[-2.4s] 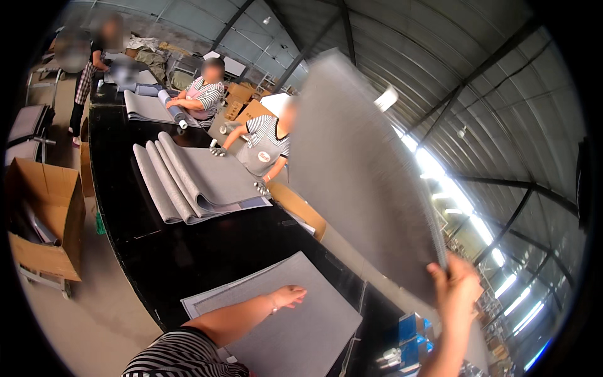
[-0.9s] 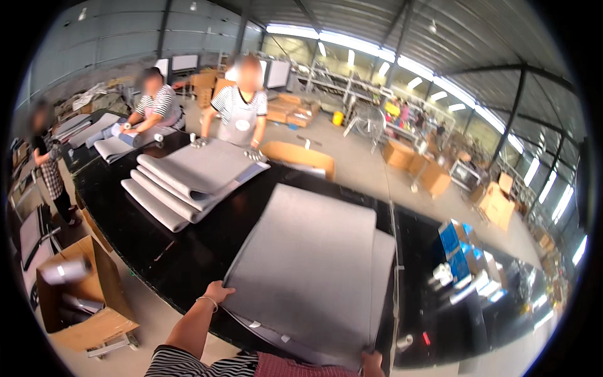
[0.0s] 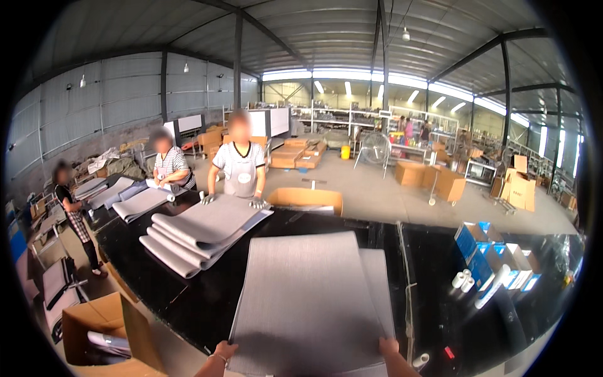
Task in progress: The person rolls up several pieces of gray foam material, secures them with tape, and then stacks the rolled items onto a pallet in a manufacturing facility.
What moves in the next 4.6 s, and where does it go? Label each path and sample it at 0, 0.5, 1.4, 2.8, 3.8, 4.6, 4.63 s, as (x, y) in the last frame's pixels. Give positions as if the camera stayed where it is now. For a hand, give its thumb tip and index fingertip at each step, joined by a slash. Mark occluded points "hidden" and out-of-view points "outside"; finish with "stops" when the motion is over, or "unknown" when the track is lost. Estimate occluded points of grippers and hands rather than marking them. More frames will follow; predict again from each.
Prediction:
gray foam mat with blue patterned face: (303, 302) (309, 303) (329, 308) (318, 305) stops
left hand: (238, 345)/(227, 343) (242, 338)/(233, 339) (245, 350)/(242, 347) (295, 344)/(294, 325) (296, 368)/(301, 348) stops
right hand: (380, 337)/(385, 344) (379, 343)/(384, 342) outside (359, 352)/(365, 339) (333, 369)/(331, 359) unknown

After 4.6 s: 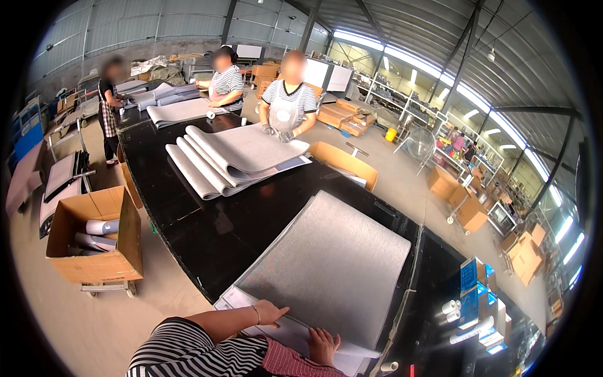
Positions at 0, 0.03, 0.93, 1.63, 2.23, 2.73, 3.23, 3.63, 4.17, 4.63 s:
gray foam mat with blue patterned face: (325, 275) (325, 275) (324, 275) (327, 273) (329, 266) (329, 265) (325, 265) stops

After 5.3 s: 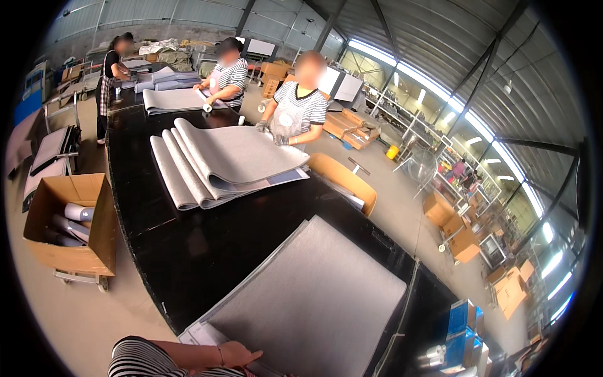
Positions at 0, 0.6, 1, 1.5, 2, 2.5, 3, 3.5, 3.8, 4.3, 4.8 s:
gray foam mat with blue patterned face: (309, 300) (312, 316) (308, 321) (309, 315) (311, 310) (312, 311) (311, 310) (310, 307) (310, 308) (314, 305) (319, 317)
left hand: (246, 365)/(262, 353) (269, 376)/(280, 366) (264, 376)/(263, 371) (272, 370)/(268, 363) (277, 373)/(267, 365) (289, 375)/(280, 368) (288, 375)/(278, 367) outside/(295, 369) outside/(300, 376) outside/(299, 373) outside
right hand: outside/(285, 376) outside/(290, 370) outside outside outside outside/(301, 376) outside outside outside outside outside

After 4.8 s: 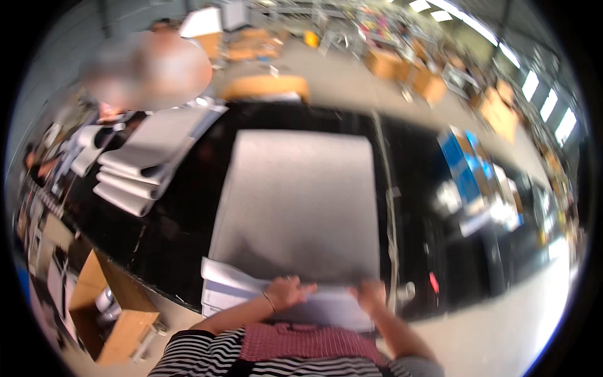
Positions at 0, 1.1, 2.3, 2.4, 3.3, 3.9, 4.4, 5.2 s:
gray foam mat with blue patterned face: (300, 215) (294, 212) (289, 218) (286, 217) (285, 225) (283, 211) stops
left hand: (305, 300)/(315, 287) (297, 295)/(304, 282) (281, 281)/(275, 276) (273, 281)/(266, 279) (252, 277)/(238, 283) (246, 273)/(237, 278) (244, 270)/(242, 253) (245, 269)/(244, 254)
right hand: (347, 289)/(362, 290) (341, 279)/(351, 260) (341, 280)/(353, 260) (342, 280)/(354, 260) (343, 278)/(354, 260) (343, 280)/(353, 261) (345, 282)/(355, 263) (349, 276)/(353, 262)

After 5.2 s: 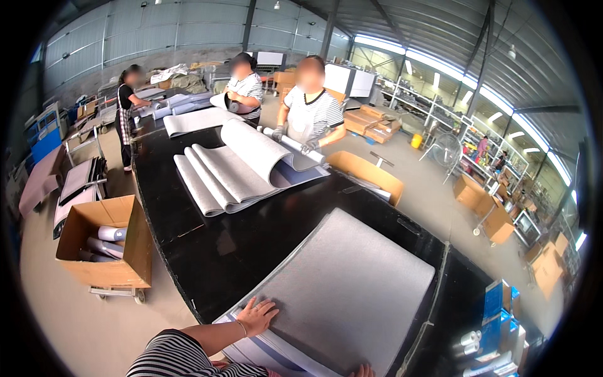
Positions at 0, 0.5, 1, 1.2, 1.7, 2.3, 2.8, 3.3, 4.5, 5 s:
gray foam mat with blue patterned face: (337, 294) (346, 303) (347, 309) (347, 304) (348, 297) (357, 299) (353, 287) (363, 290) (368, 270) (369, 266)
left hand: (269, 322)/(277, 310) (266, 320)/(271, 315) (255, 339)/(257, 325) (263, 333)/(264, 324) (285, 310)/(279, 311) (279, 312)/(278, 304) (305, 306)/(302, 296) (300, 306)/(301, 293) (354, 270)/(343, 272) (347, 288)/(350, 273)
right hand: (351, 374)/(362, 365) (348, 372)/(351, 372) outside outside (363, 359)/(365, 362) (354, 360)/(361, 359) (375, 339)/(377, 342) (361, 336)/(369, 337) (367, 297)/(379, 289) (364, 302)/(378, 288)

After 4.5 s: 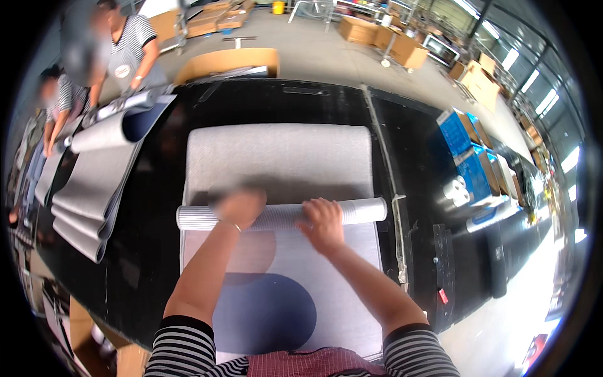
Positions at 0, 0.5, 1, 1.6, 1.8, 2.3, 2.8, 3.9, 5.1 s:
gray foam mat with blue patterned face: (281, 184) (281, 175) (281, 287) (287, 290) (316, 280) (293, 254) (291, 313) (279, 287) (284, 302)
left hand: (262, 196)/(253, 204) (272, 221)/(262, 199) (280, 361)/(273, 344) (279, 315)/(269, 317) (274, 310)/(266, 306) (272, 284)/(263, 268) (270, 356)/(265, 340) (274, 326)/(265, 295) (259, 328)/(253, 320)
right hand: (302, 219)/(310, 201) (304, 223)/(310, 195) (316, 361)/(324, 337) (310, 337)/(317, 319) (301, 306)/(309, 297) (302, 298)/(305, 270) (309, 357)/(310, 336) (310, 291)/(322, 289) (384, 297)/(390, 285)

